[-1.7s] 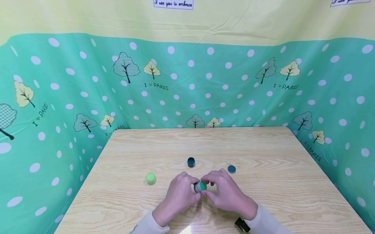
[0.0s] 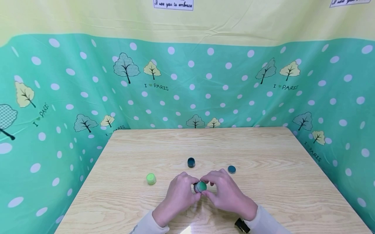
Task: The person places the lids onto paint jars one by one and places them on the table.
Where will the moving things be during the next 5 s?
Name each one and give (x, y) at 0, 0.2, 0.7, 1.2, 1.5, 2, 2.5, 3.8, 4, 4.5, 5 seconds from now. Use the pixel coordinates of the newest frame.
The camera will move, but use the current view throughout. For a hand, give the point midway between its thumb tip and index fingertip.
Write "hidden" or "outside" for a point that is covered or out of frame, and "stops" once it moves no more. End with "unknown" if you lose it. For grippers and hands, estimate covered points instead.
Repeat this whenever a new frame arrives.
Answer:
green paint jar: (196, 188) (196, 188) (196, 188) (196, 186) (195, 185) (190, 180) (177, 172) (170, 168) (170, 168) hidden hidden
green jar lid: (202, 186) (202, 186) (202, 186) (201, 184) (200, 183) (193, 177) (180, 170) (170, 164) (170, 164) hidden hidden
left hand: (199, 191) (199, 191) (199, 191) (199, 189) (197, 188) (190, 182) (179, 175) (164, 169) (164, 170) (172, 160) (183, 161)
right hand: (198, 190) (198, 190) (199, 190) (198, 185) (199, 183) (200, 184) (202, 185) (204, 187) (204, 187) (204, 187) (207, 183)

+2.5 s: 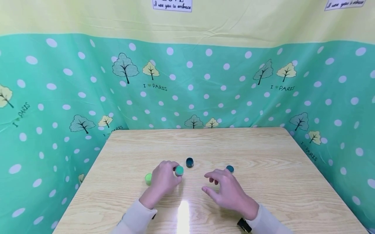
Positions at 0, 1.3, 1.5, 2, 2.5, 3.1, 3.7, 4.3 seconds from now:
green paint jar: (176, 172) (169, 168) (169, 168) hidden hidden hidden (165, 168) (165, 168)
green jar lid: (179, 170) (169, 164) (169, 164) hidden hidden (165, 163) stops
left hand: (178, 175) (163, 169) (162, 170) (171, 161) (182, 161) (188, 163) stops
right hand: (201, 184) (203, 186) (203, 186) (203, 186) (206, 183) (211, 181) stops

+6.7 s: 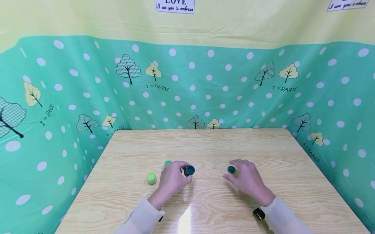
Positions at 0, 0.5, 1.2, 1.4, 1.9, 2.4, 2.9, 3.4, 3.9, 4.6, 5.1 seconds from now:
dark teal paint jar: (189, 171) (189, 173) (189, 176) (188, 176) (188, 176) (190, 176) (191, 176) stops
dark teal jar lid: (231, 170) (231, 170) (231, 170) (231, 169) (231, 170) (229, 169) (226, 170) (223, 171) (218, 173) (214, 174) (212, 175)
left hand: (189, 173) (188, 176) (188, 178) (188, 179) (188, 179) (189, 179) (191, 178) (192, 180) stops
right hand: (226, 171) (227, 169) (228, 170) (228, 171) (228, 171) (226, 171) (222, 171) (220, 173) (215, 175) (211, 176) (208, 177)

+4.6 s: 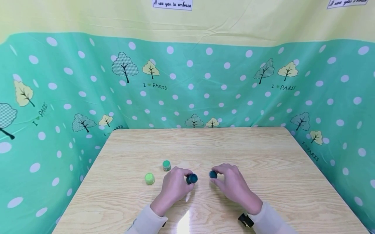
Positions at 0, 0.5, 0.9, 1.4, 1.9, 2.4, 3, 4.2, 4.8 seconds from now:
dark teal jar lid: (213, 174) (210, 175) (207, 177) (204, 178) (201, 180) stops
right hand: (209, 177) (206, 177) (204, 178) (200, 181) (198, 182) (197, 183) stops

